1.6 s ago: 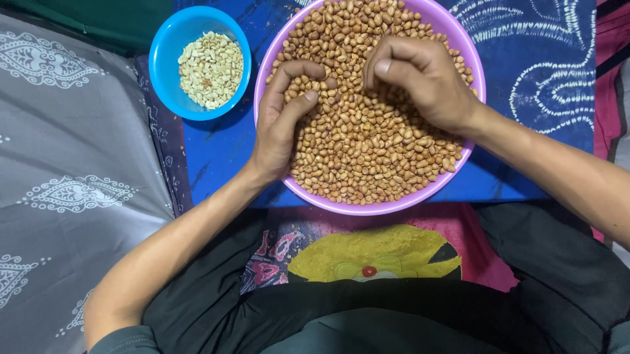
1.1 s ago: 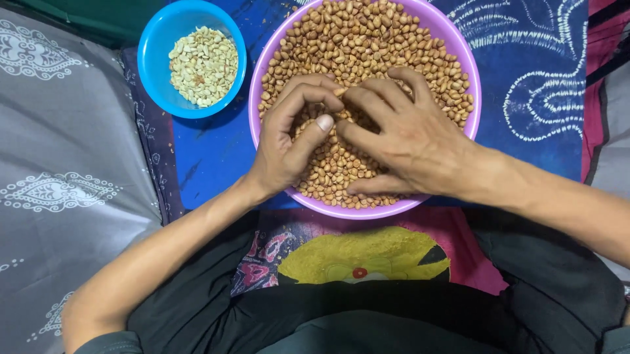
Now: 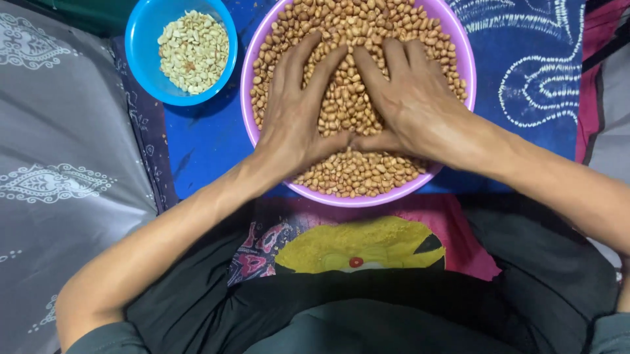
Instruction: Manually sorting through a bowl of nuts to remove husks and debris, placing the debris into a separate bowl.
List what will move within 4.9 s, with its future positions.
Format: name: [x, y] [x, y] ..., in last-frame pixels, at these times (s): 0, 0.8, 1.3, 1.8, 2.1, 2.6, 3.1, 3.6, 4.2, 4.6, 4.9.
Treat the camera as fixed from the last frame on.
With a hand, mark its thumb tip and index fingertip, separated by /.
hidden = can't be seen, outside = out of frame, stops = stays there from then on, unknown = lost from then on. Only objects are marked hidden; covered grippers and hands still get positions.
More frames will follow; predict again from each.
left hand: [365, 132]/[344, 48] [323, 73]/[324, 44] [331, 100]/[343, 77] [323, 104]/[316, 67] [305, 83]/[308, 71] [317, 105]/[316, 74] [366, 115]/[317, 31] [304, 72]/[317, 41] [371, 107]/[328, 24] [323, 72]/[319, 28] [310, 65]/[319, 28]
right hand: [351, 138]/[360, 44] [373, 74]/[359, 45] [372, 102]/[363, 63] [315, 118]/[327, 67] [336, 76]/[345, 67] [382, 75]/[378, 59] [367, 58]/[369, 73] [372, 57]/[351, 49] [383, 55]/[373, 38] [389, 29]/[376, 51] [395, 29]/[380, 42]

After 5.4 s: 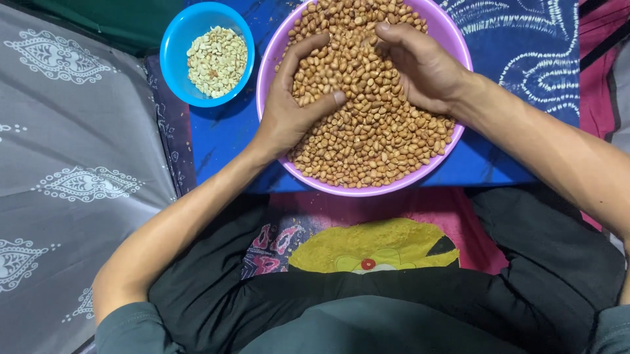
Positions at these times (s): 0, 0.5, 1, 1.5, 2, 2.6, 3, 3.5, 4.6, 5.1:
pile of brown peanuts: [362, 92] [361, 93] [359, 94] [352, 97] [354, 95] [353, 95] [356, 99] [345, 102] [357, 93] [356, 100]
left hand: [343, 101]/[325, 42] [308, 67]/[321, 48] [314, 75]/[322, 48] [316, 83]/[334, 76] [315, 82]/[330, 69] [298, 70]/[315, 64] [287, 66]/[299, 47] [286, 67]/[304, 50] [302, 62]/[312, 41] [301, 61]/[311, 42]
right hand: [386, 31]/[364, 42] [392, 19]/[377, 53] outside/[354, 43] [372, 68]/[355, 87] [384, 47]/[381, 69] outside [331, 62]/[315, 49] [376, 74]/[355, 63] [320, 141]/[312, 96] [337, 104]/[317, 80]

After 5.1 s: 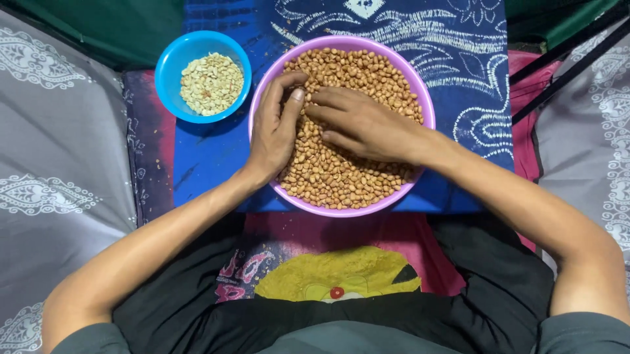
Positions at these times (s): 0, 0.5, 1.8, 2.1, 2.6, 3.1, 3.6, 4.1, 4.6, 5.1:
left hand: [300, 93]/[307, 77] [303, 95]/[311, 79] [304, 96]/[313, 80] [317, 110]/[317, 80] [330, 133]/[317, 76] [330, 129]/[312, 69] [326, 130]/[329, 90] [309, 100]/[324, 90] [307, 134]/[320, 87] [304, 136]/[317, 91]
right hand: [325, 133]/[308, 110] [333, 177]/[328, 96] [379, 109]/[380, 110] [363, 97]/[361, 119] [362, 78]/[335, 90] [372, 81]/[351, 98] [352, 125]/[342, 110] [366, 91]/[345, 98] [355, 123]/[345, 110] [314, 143]/[318, 141]

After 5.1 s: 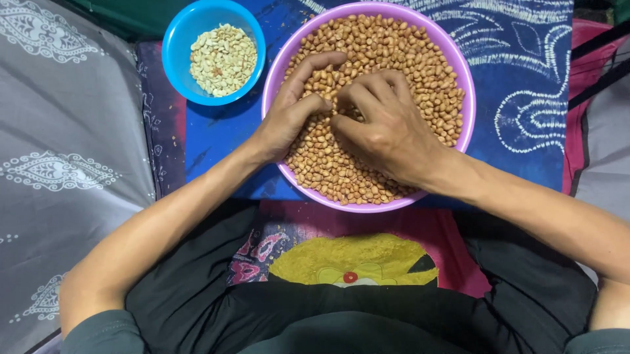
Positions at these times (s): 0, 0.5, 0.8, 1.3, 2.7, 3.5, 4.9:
left hand: [324, 112]/[341, 60] [323, 103]/[343, 58] [315, 91]/[344, 60] [307, 85]/[340, 63] [311, 78]/[344, 60] [310, 78]/[342, 61] [323, 108]/[342, 81]
right hand: [335, 121]/[339, 118] [336, 109]/[346, 113] [353, 96]/[360, 97] [347, 102]/[356, 99] [368, 80]/[377, 72] [387, 109]/[389, 85] [400, 96]/[400, 90]

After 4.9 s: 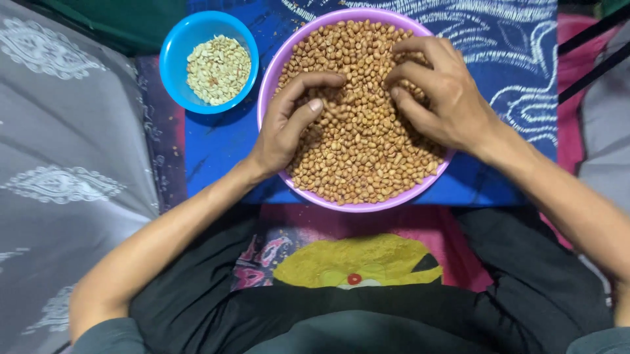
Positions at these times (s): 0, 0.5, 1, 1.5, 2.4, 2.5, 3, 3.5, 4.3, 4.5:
pile of brown peanuts: [360, 112] [376, 108] [374, 110] [371, 116] [373, 111] [370, 110] [367, 110] [368, 108] [368, 109] [363, 114]
left hand: [319, 107]/[337, 80] [328, 119]/[352, 110] [310, 81]/[343, 99] [321, 107]/[337, 84] [334, 151]/[346, 149] [333, 193]/[341, 191] [325, 143]/[343, 129] [321, 175]/[322, 170] [341, 151]/[360, 137] [324, 148]/[343, 133]
right hand: [397, 93]/[396, 87] [395, 89]/[393, 73] [398, 88]/[391, 74] [424, 101]/[411, 85] [418, 136]/[400, 140] [413, 171]/[393, 175] [406, 147]/[389, 134] [412, 169]/[399, 165] [400, 145]/[378, 131] [420, 143]/[399, 136]

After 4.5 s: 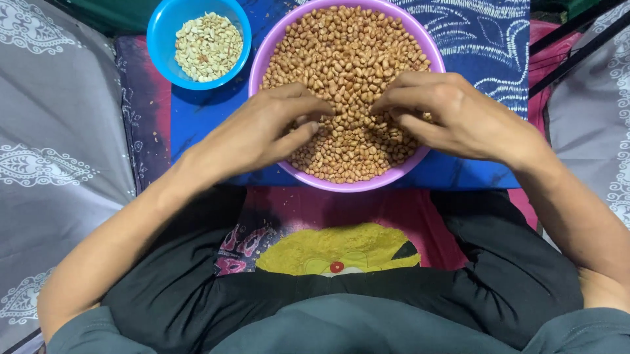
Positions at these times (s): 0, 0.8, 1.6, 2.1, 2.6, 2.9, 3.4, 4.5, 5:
pile of brown peanuts: [348, 94] [350, 97] [348, 105] [347, 108] [347, 108] [346, 108] [345, 111] stops
left hand: [311, 128]/[328, 114] [317, 137]/[339, 125] [321, 187]/[327, 184] [317, 174]/[322, 176] [316, 170]/[324, 173] [297, 118]/[317, 113] [281, 102]/[289, 86] [249, 97]/[269, 83] [238, 100]/[259, 82]
right hand: [400, 122]/[380, 116] [395, 134]/[375, 133] [375, 183]/[355, 183] [361, 177]/[344, 184] [357, 172]/[362, 163] [351, 143]/[356, 137] [333, 161]/[324, 153] [326, 175]/[306, 159] [321, 172]/[306, 162]

